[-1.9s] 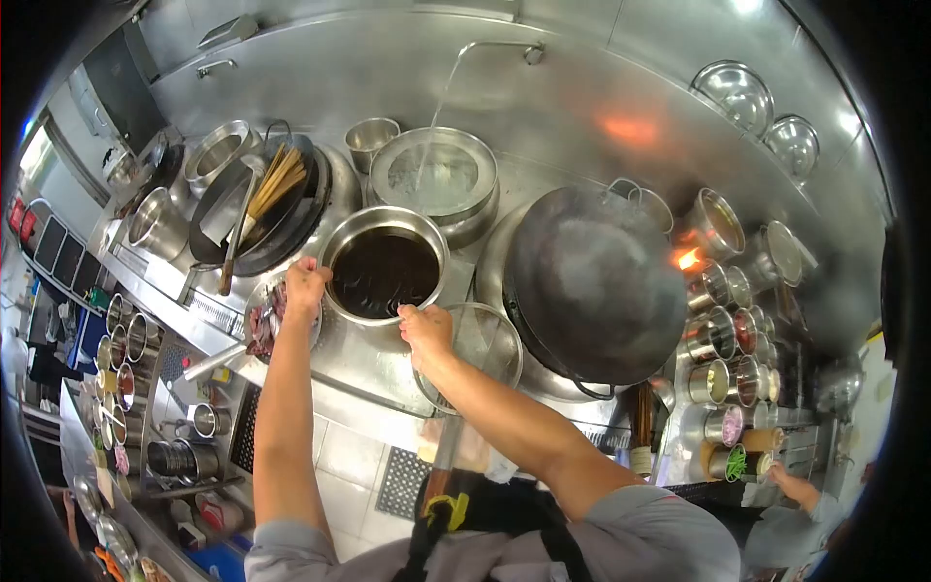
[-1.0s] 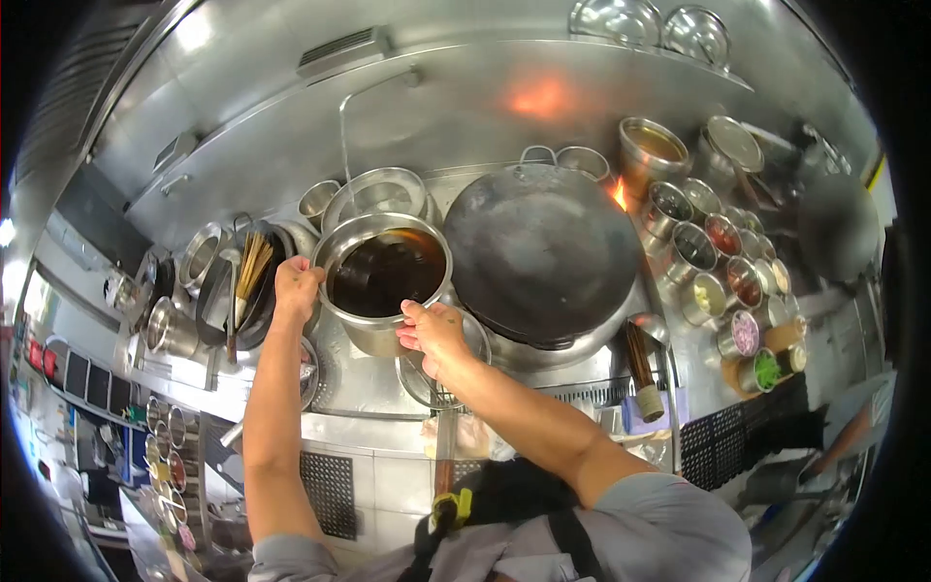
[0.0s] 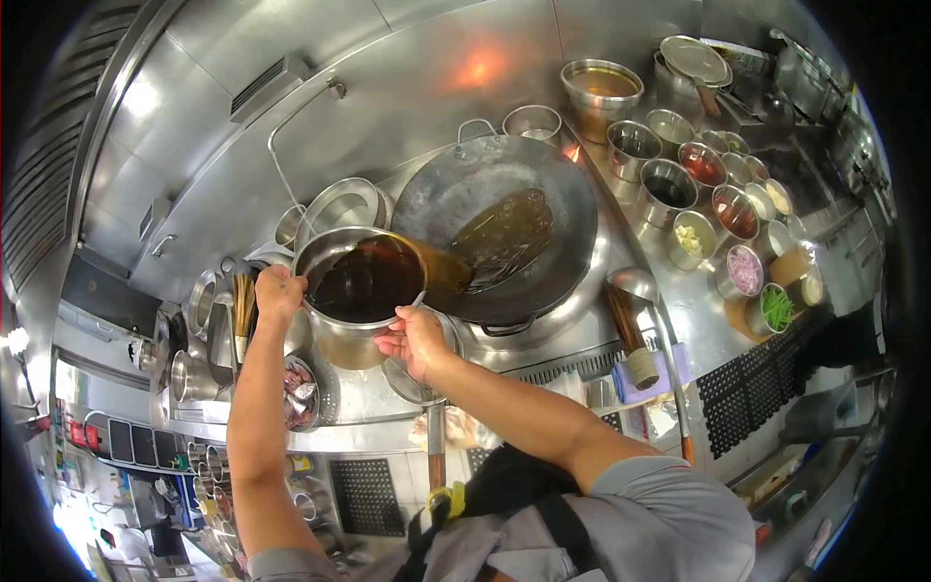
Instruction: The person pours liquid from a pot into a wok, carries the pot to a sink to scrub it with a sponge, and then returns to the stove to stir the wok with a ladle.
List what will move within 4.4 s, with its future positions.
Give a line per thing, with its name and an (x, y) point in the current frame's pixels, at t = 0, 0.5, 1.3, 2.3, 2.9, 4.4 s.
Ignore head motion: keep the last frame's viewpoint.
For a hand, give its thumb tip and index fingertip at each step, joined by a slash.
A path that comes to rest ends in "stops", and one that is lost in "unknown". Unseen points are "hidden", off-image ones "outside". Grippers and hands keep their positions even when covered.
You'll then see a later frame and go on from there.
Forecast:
stainless steel oil pot: (362, 288) (360, 286) (364, 279) (379, 267) (388, 261) (410, 243)
left hand: (300, 283)/(295, 287) (301, 279)/(295, 284) (306, 264)/(295, 268) (333, 237)/(316, 241) (348, 225)/(329, 225) (396, 200)/(383, 194)
right hand: (398, 306)/(397, 321) (400, 306)/(396, 321) (408, 305)/(403, 322) stops

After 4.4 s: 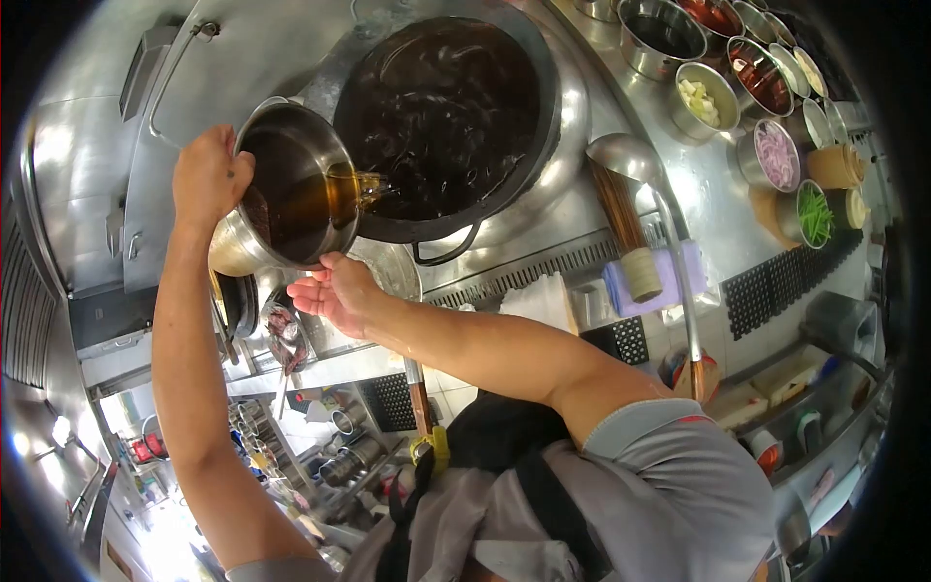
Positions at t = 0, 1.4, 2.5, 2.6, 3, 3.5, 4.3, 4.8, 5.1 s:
stainless steel oil pot: (285, 189) (216, 197) (758, 50) (858, 237) (872, 375) (880, 331) hidden hidden hidden
left hand: (241, 154)/(223, 156) (154, 263)/(159, 263) unknown
right hand: (324, 255)/(307, 270) (601, 357)/(597, 365) (669, 421)/(667, 416) (697, 445)/(696, 437) (753, 520)/(757, 510) (798, 511)/(799, 504) unknown

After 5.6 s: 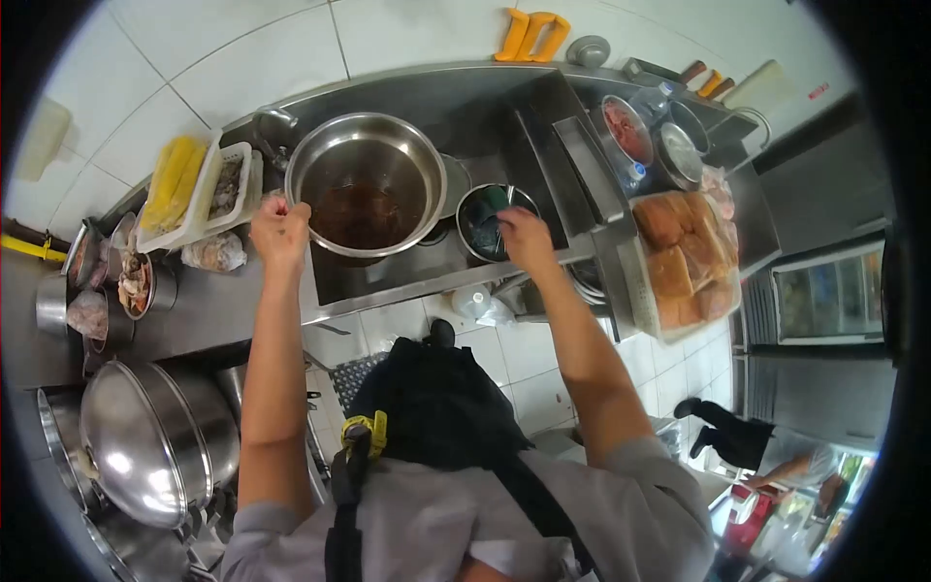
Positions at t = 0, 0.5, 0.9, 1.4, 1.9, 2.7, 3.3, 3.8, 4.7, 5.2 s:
stainless steel oil pot: (365, 186) (370, 211) (369, 214) (369, 214) (371, 204) (383, 213) (387, 220) (392, 220) (395, 216) (394, 212)
green scouring pad: (489, 211) (489, 211) (478, 211) (499, 244) (511, 196) hidden hidden hidden (453, 227) (455, 241)
left hand: (299, 206)/(293, 220) (327, 244)/(321, 251) (325, 242)/(319, 256) (325, 242)/(319, 257) (327, 225)/(323, 234) (341, 199)/(337, 200) (345, 236)/(337, 216) (366, 203)/(363, 178) (369, 201)/(368, 177) (372, 210)/(360, 182)
right hand: (502, 225)/(500, 213) (494, 199)/(498, 197) (477, 239)/(472, 224) (501, 247)/(502, 229) (516, 206)/(520, 193) (356, 261)/(363, 271) (395, 274)/(406, 281) (420, 265)/(429, 273) (454, 222)/(464, 214) (452, 246)/(471, 241)

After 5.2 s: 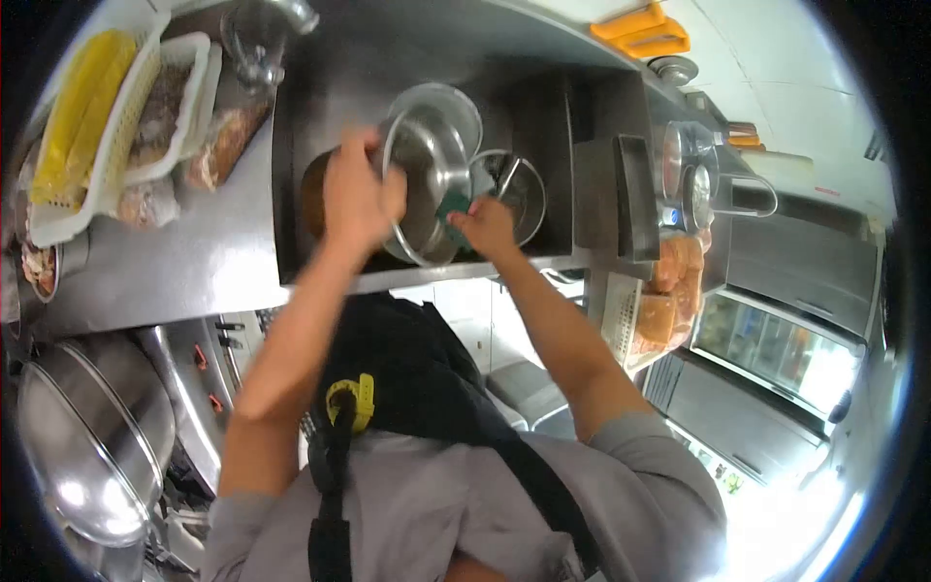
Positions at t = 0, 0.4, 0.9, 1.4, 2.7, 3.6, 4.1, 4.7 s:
stainless steel oil pot: (413, 186) (402, 179) (416, 191) (408, 189) (380, 190) (366, 188) (366, 188) (374, 191)
green scouring pad: (454, 212) (434, 176) (403, 121) (431, 222) (311, 216) (354, 192) (326, 213) hidden
pale blue sponge: (482, 178) (482, 178) (482, 178) (482, 178) (482, 178) (486, 180) (340, 183) (314, 214)
left hand: (384, 179)/(371, 127) (359, 141)/(375, 97) (366, 151)/(379, 116) (354, 161)/(365, 121) (297, 192)/(288, 174) (345, 188)/(351, 187) (366, 239)/(372, 213) (309, 149)/(314, 123)
right hand: (451, 220)/(473, 218) (384, 106)/(392, 94) (434, 141)/(428, 127) (444, 235)/(447, 232) (323, 227)/(321, 229) (499, 194)/(500, 181) (333, 193)/(332, 188) (315, 225)/(317, 205)

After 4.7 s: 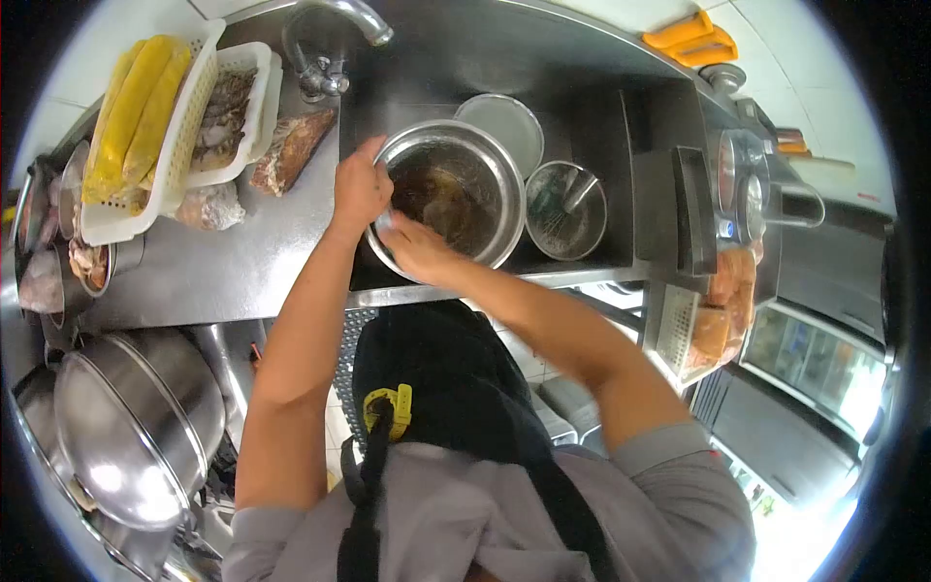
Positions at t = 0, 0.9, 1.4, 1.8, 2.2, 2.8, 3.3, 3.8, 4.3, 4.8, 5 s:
pale blue sponge: (384, 223) (476, 230) hidden hidden hidden hidden (386, 239) (397, 240) (406, 240) (395, 216) (391, 207)
left hand: (377, 159)/(381, 133) (379, 228)/(363, 196) (389, 173)/(382, 139) (376, 183)/(376, 153) (368, 210)/(358, 181) (367, 208)/(354, 182) (377, 237)/(348, 203) (381, 166)/(385, 139) (368, 203)/(357, 179) stops
right hand: (385, 233)/(385, 213) (485, 250)/(483, 240) (427, 253)/(426, 253) (443, 254)/(450, 250) (468, 258)/(467, 243) (391, 242)/(391, 234) (398, 249)/(391, 242) (396, 238)/(395, 229) (408, 263)/(402, 246) (374, 216)/(376, 207) (421, 252)/(409, 235)

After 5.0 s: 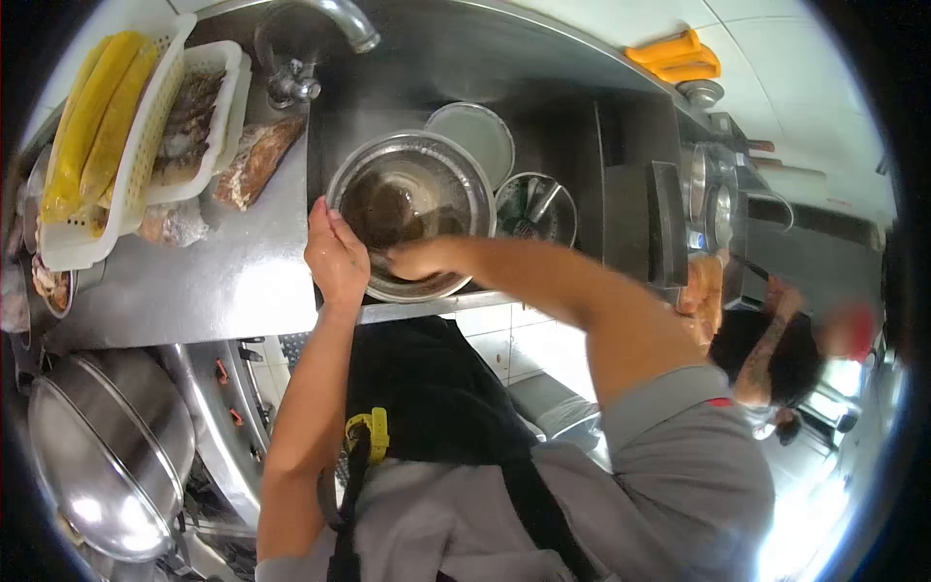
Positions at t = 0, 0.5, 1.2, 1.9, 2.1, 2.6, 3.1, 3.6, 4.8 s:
pale blue sponge: (358, 220) (348, 198) (382, 193) (410, 189) hidden hidden hidden hidden hidden
left hand: (334, 212)/(324, 199) (334, 215)/(323, 198) (334, 222)/(322, 196) stops
right hand: (389, 266)/(376, 248) (355, 189)/(348, 190) (366, 244)/(367, 224) (405, 206)/(412, 208) (355, 191)/(366, 184) (398, 201)/(395, 192) (378, 240)/(369, 223) (357, 216)/(357, 202) (402, 219)/(400, 202)

